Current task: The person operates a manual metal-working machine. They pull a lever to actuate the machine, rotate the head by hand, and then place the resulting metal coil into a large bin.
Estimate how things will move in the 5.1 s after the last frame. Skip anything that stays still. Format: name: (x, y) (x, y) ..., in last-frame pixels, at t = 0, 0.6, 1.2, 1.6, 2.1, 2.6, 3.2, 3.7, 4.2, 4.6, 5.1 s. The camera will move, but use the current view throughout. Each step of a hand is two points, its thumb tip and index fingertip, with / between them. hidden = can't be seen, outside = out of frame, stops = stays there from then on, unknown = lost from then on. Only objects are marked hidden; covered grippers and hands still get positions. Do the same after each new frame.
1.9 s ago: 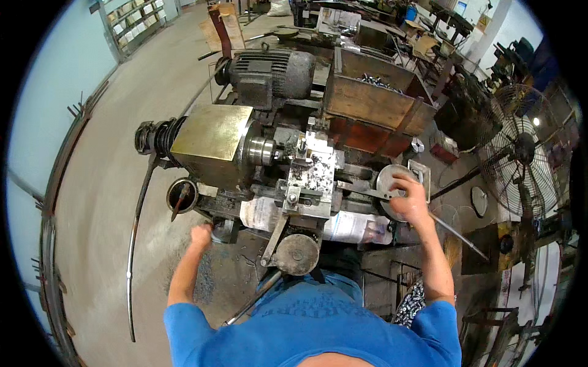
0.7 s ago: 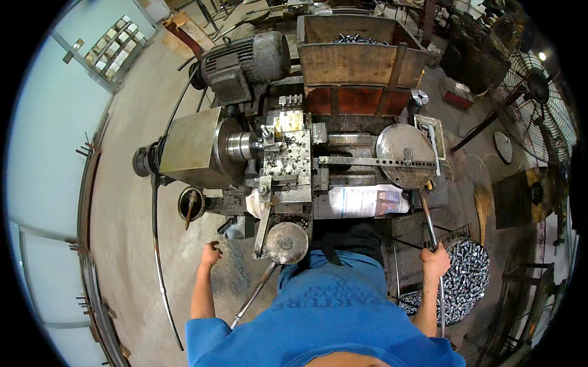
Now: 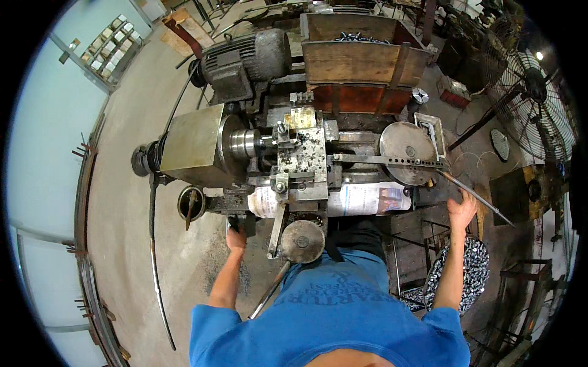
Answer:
long dark chuck lever: (153, 257) (153, 257) (153, 257) (153, 257) (154, 252) (163, 262) (179, 248) (176, 250) (173, 243) (167, 199) (171, 210)
small metal workpiece: (266, 142) (266, 142) (266, 142) (266, 142) (266, 142) hidden hidden (295, 88) hidden hidden hidden
left hand: (240, 225)/(235, 232) (240, 228)/(233, 227) (203, 233)/(199, 228) (154, 252)/(148, 249) (160, 251)/(156, 250) (170, 252)/(169, 252) (193, 251)/(185, 250) (186, 244)/(187, 246) (182, 241)/(183, 243) (178, 225)/(183, 226) (171, 229)/(176, 231)
right hand: (454, 199)/(462, 187) (439, 187)/(441, 174) (307, 280)/(291, 264) (269, 324)/(266, 322) (292, 150)/(282, 137) (284, 138)/(284, 136) (279, 139)/(283, 132) (308, 90)/(308, 89) (383, 176)/(377, 158) (463, 262)/(464, 256) (444, 246)/(448, 245)

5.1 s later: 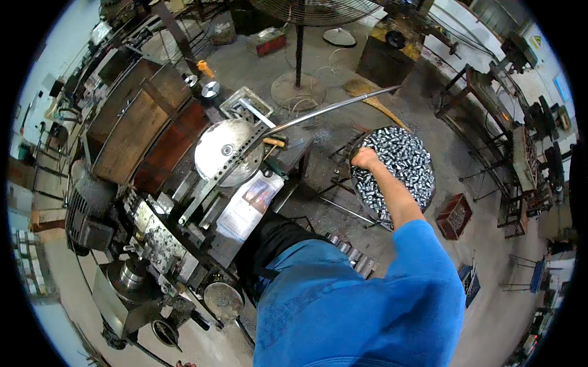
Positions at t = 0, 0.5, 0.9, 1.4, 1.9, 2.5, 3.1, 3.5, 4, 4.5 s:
straight steel feed lever: (335, 105) (335, 105) (335, 105) (335, 105) (335, 105) (335, 105) (335, 105) (341, 124) (353, 181) (328, 109)
long dark chuck lever: (158, 358) outside outside outside outside outside outside stops
steel tool carriage: (162, 239) (162, 239) (162, 239) (162, 239) (162, 239) (162, 239) (162, 239) (177, 237) (172, 240) (180, 237)
round steel crank disc with link bar: (229, 151) (229, 151) (229, 151) (229, 151) (229, 151) (229, 151) (229, 151) (247, 141) stops
small metal workpiece: hidden (321, 139) (186, 213) (147, 247) hidden hidden (150, 254) stops
left hand: (175, 366)/(179, 364) (176, 357)/(181, 357) (190, 362)/(185, 362) outside outside outside (207, 329)/(202, 324) (224, 339)/(219, 339) (230, 336)/(226, 335) (206, 330)/(199, 330)
right hand: (354, 163)/(358, 157) (329, 153)/(325, 145) (206, 227)/(179, 234) (153, 263)/(148, 257) (149, 265)/(147, 257) (131, 273)/(129, 263) (262, 135)/(257, 130) (346, 131)/(348, 120) (352, 189)/(356, 176) (335, 110)/(336, 96)

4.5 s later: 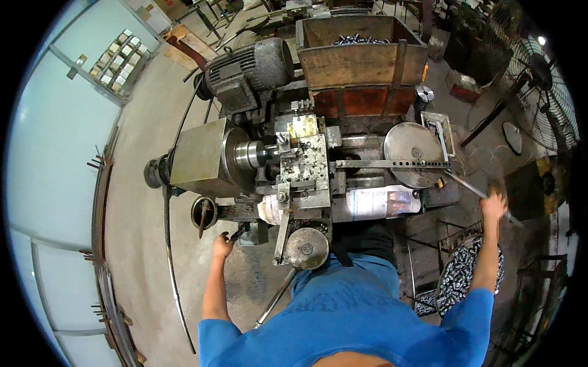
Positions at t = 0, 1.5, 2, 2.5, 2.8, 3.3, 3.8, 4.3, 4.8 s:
straight steel feed lever: (484, 195) hidden (494, 184) stops
long dark chuck lever: (171, 271) (189, 266) (177, 208) hidden hidden hidden (182, 285) (182, 285) (191, 285)
small metal workpiece: hidden hidden hidden hidden hidden (457, 232) (330, 206) (295, 176) (283, 139)
left hand: (233, 239)/(227, 232) (197, 258)/(191, 263) (191, 241)/(192, 244) (185, 244)/(183, 244) (187, 242)/(186, 244) (186, 250)/(180, 250) (309, 217)/(326, 224) (259, 228)/(257, 206) (200, 280)/(192, 277)
right hand: (486, 201)/(495, 192) (275, 166)/(276, 160) (346, 47)/(350, 37) (459, 238)/(467, 235) (466, 239)/(469, 240) (464, 238)/(466, 237) (338, 246)/(318, 233) (290, 210)/(292, 199) (277, 164)/(279, 155)

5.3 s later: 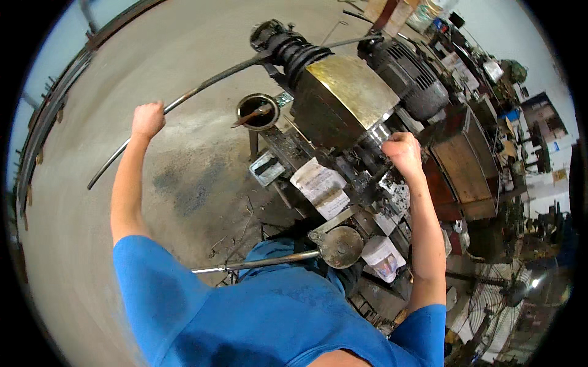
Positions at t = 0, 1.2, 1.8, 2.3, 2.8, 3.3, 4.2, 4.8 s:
straight steel feed lever: hidden (420, 316) (377, 327) (415, 318) (433, 320) stops
long dark chuck lever: (161, 112) (170, 120) (170, 120) (170, 120) (170, 120) (170, 120) (201, 112) (199, 108)
steel tool carriage: (393, 197) (367, 175) (374, 177) (375, 179) (398, 193) stops
round steel crank disc with link bar: hidden (416, 248) (424, 253) (416, 248) (428, 252) stops
small metal workpiece: (389, 141) (366, 144) (366, 144) (366, 144) (366, 144) (359, 133) hidden hidden
left hand: (159, 114)/(157, 113) (226, 175)/(225, 166) (230, 169)/(235, 161) (260, 164)/(257, 154) (255, 169)/(251, 161) (189, 107)/(183, 104) (221, 115)/(215, 118) (220, 111)/(212, 115)
right hand: (387, 147)/(390, 145) (414, 316)/(421, 315) (375, 326)/(381, 328) (414, 317)/(421, 316) (434, 290)/(444, 284) (371, 165)/(375, 158) (436, 250)/(452, 239) (380, 332)/(382, 334)

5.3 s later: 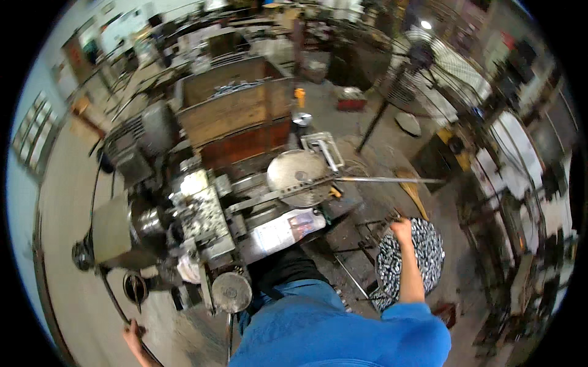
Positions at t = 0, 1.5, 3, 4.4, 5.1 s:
straight steel feed lever: (390, 180) hidden (369, 240) (387, 179) (387, 179)
long dark chuck lever: (133, 332) (121, 352) (129, 353) (129, 353) (137, 344)
small metal workpiece: (396, 218) (174, 195) (176, 211) (176, 211) (182, 191)
left hand: (131, 320)/(133, 324) (122, 350)/(121, 349) (181, 323)/(178, 321) (145, 308)/(141, 303) (142, 335)/(141, 337)
right hand: (387, 224)/(390, 218) (165, 221)/(164, 215) (372, 249)/(380, 242) (208, 224)/(195, 209) (182, 197)/(186, 187)

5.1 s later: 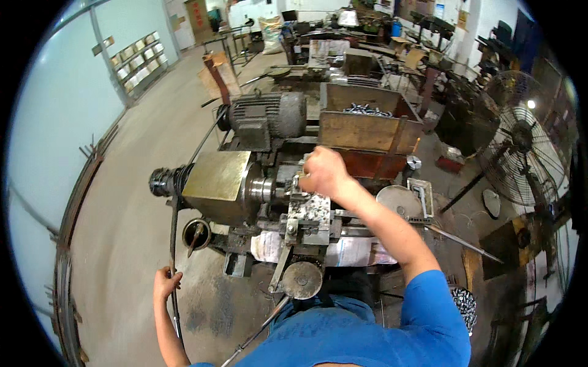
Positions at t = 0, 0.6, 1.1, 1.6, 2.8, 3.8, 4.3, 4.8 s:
straight steel feed lever: (464, 242) (464, 242) (464, 242) (464, 242) (464, 242) (464, 243) (442, 289) (430, 301)
long dark chuck lever: (173, 275) (169, 234) (165, 245) (168, 271) (179, 288) (152, 279) stops
small metal workpiece: hidden hidden hidden (448, 282) (287, 185) (279, 192) stops
left hand: (182, 271)/(179, 272) (178, 255)/(179, 259) (179, 251)/(178, 257) (176, 258)/(176, 264) (174, 289)/(169, 289) (226, 264)/(226, 258) (225, 304)/(223, 301) (226, 289)/(224, 285)
right hand: (308, 179)/(314, 173) (411, 267)/(421, 254) (436, 301)/(440, 300) (451, 283)/(449, 279) (273, 189)/(279, 184) (456, 244)/(461, 231) (438, 294)/(445, 290) (423, 301)/(432, 297)

